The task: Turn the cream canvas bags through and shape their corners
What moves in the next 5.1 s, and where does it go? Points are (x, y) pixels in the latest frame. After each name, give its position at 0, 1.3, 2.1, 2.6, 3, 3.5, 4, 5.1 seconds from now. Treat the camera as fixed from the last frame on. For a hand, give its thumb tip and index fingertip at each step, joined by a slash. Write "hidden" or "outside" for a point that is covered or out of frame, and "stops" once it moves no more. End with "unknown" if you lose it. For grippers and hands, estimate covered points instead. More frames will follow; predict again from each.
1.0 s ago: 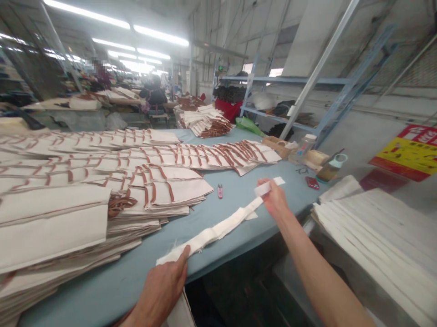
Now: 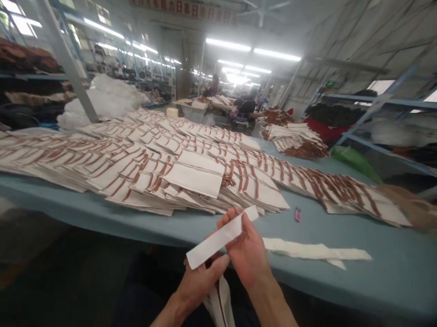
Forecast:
cream canvas bag with brown lining: (220, 304) (180, 315) outside outside (145, 320) (156, 320) (162, 305) (160, 311)
white fabric strip: (222, 237) (182, 255) (172, 309) (175, 305) (177, 301) (181, 296) (190, 283) (186, 304)
left hand: (225, 252)/(227, 248) (202, 264)/(195, 281) (161, 291)/outside unknown
right hand: (241, 209)/(237, 209) (193, 247)/(187, 252) (177, 321)/outside unknown

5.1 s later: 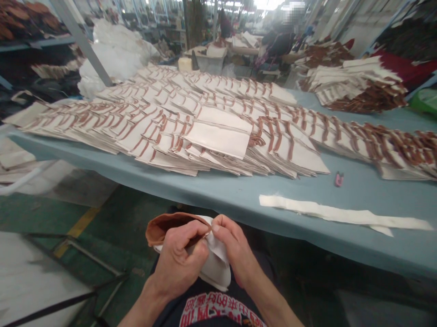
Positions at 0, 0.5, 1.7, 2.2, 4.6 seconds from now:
cream canvas bag with brown lining: (195, 250) (220, 280) (222, 264) (221, 260) hidden
white fabric strip: (217, 247) (228, 280) (232, 287) (225, 292) hidden
left hand: (202, 239)/(210, 247) (209, 242)/(218, 250) (210, 237)/(213, 255) (223, 254)/(202, 268) (167, 154)/(168, 152)
right hand: (212, 228)/(216, 237) (219, 240)/(206, 224) (233, 245)/(234, 250) (227, 250)/(242, 269) (227, 199)/(231, 208)

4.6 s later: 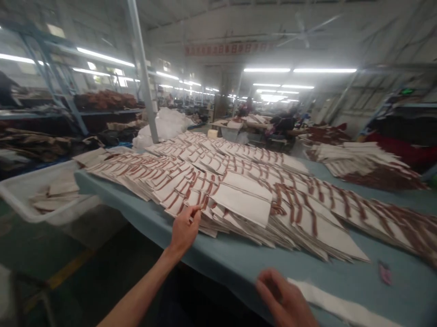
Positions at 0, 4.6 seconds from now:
cream canvas bag with brown lining: (244, 198) outside
left hand: (200, 211)/(200, 208) (268, 305)/(261, 323)
right hand: (258, 279)/(262, 292) outside

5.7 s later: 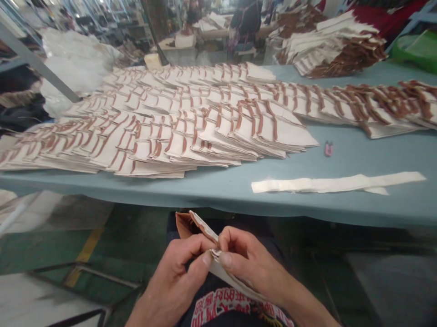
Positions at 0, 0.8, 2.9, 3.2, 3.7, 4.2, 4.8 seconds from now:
cream canvas bag with brown lining: (218, 259) (229, 268) (222, 237) (244, 242) (255, 245) (257, 244) (254, 227)
white fabric strip: hidden hidden hidden hidden (293, 181) (305, 170) (427, 156)
left hand: (210, 251)/(214, 273) (215, 242)/(217, 263) unknown
right hand: (218, 257)/(227, 260) (216, 252)/(231, 258) (239, 246)/(232, 238) (267, 216)/(260, 212) (278, 184)/(269, 181) (307, 169)/(295, 179) outside

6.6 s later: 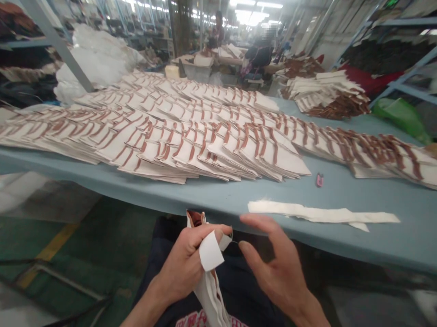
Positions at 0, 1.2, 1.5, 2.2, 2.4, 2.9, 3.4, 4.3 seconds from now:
cream canvas bag with brown lining: (210, 286) (200, 264) (196, 257) (197, 253) (199, 251) (203, 248) (209, 238) (200, 254)
white fabric strip: (212, 249) (220, 265) (221, 260) (219, 243) (221, 242) (221, 238) (227, 238) (207, 252)
left hand: (221, 232)/(231, 240) (205, 256)/(204, 271) (204, 250)/(211, 259) (201, 237)/(211, 244) (200, 234)/(210, 241) (199, 228)/(206, 234) (211, 235)/(212, 241) (201, 242)/(208, 250)
right hand: (243, 241)/(242, 223) (219, 254)/(222, 273) (216, 254)/(222, 273) (213, 237)/(218, 251) (212, 235)/(219, 249) (215, 230)/(216, 241) (218, 230)/(223, 242) (212, 230)/(213, 248)

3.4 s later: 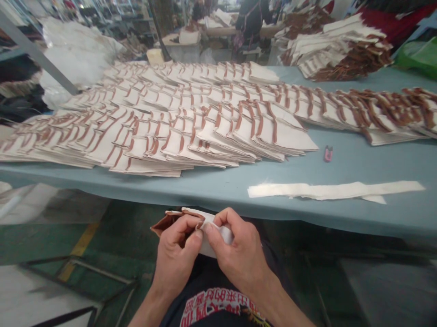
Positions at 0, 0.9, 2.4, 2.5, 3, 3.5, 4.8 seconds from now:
cream canvas bag with brown lining: (199, 233) (193, 250) (195, 276) (197, 276) (194, 281) (198, 288) (203, 273)
white fabric strip: (218, 231) (200, 246) (186, 289) (186, 290) (181, 298) (187, 303) (209, 289)
left hand: (202, 230)/(204, 235) (192, 238)/(201, 245) (175, 251)/(176, 261) (176, 251)/(174, 262) (182, 254)/(172, 264) (190, 243)/(179, 256) (191, 250)/(208, 239)
right hand: (207, 224)/(215, 235) (203, 224)/(207, 242) (185, 238)/(187, 248) (189, 234)/(187, 248) (199, 243)/(197, 249) (204, 239)/(199, 248) (202, 241)/(208, 246)

